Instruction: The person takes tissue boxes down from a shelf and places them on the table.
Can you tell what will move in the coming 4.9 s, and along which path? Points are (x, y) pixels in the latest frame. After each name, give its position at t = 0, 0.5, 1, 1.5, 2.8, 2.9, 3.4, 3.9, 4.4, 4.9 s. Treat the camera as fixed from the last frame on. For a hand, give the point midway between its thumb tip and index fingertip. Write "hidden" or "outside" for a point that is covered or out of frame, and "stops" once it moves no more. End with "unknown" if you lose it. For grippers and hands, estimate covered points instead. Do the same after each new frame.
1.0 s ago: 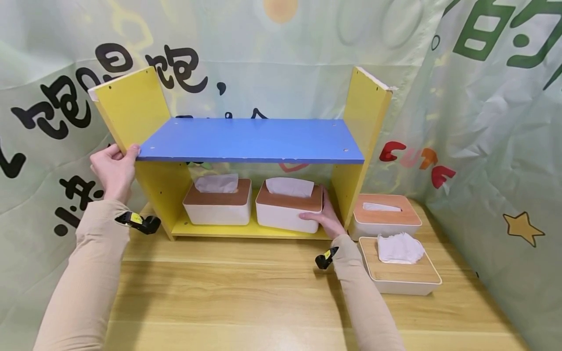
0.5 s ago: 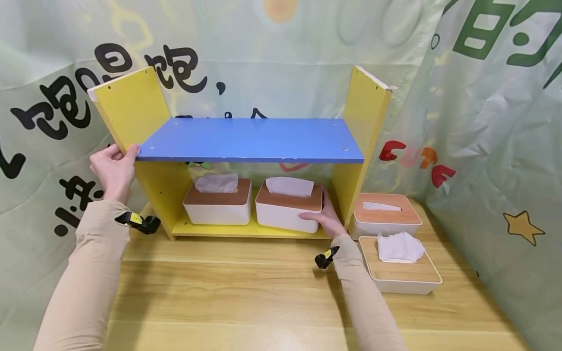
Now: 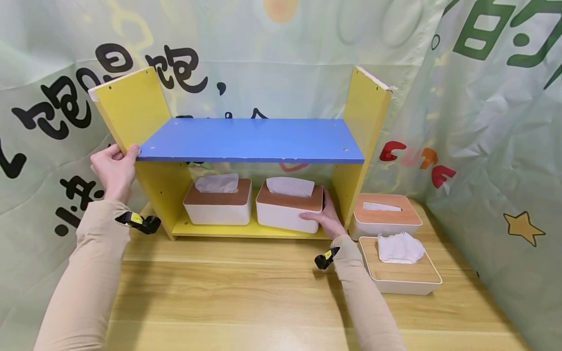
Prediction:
white tissue box with wooden lid: (290, 206) (290, 207) (290, 208) (289, 210) (292, 219) (292, 220) (294, 225) (296, 230) (298, 235) (300, 241)

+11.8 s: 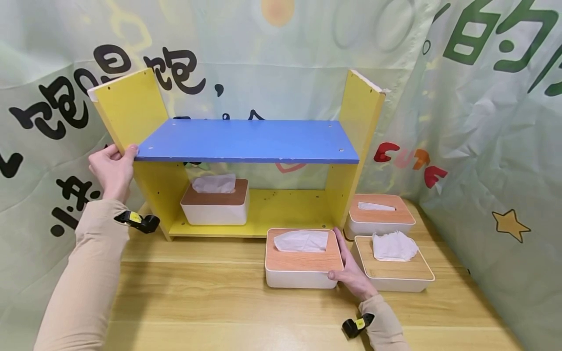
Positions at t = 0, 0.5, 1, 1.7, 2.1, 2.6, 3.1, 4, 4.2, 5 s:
right hand: (336, 248) (343, 240) (346, 234) (342, 235) (322, 227) (289, 211) (263, 201) unknown

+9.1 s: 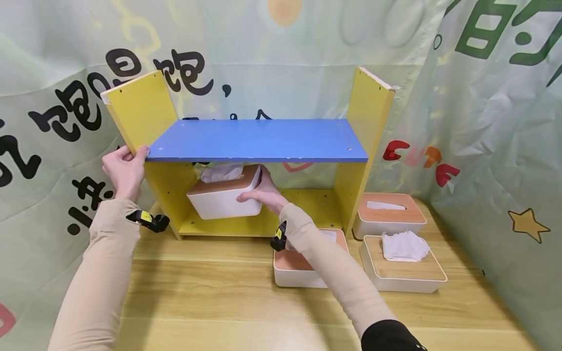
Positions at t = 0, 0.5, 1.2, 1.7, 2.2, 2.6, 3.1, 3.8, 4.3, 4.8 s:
white tissue box with wooden lid: (225, 192) (223, 190) (214, 200) (211, 207) (214, 214) (214, 220) (212, 226) (211, 239) (212, 246) (213, 250)
right hand: (253, 179) (253, 177) (248, 189) (246, 196) (248, 203) (247, 210) (246, 218) (243, 232) (241, 241) (241, 244)

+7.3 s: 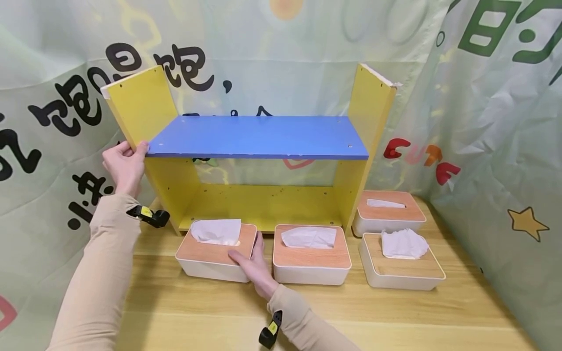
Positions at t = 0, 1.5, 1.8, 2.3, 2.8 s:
right hand: (250, 242) (251, 240) (250, 240) (251, 238) (255, 231)

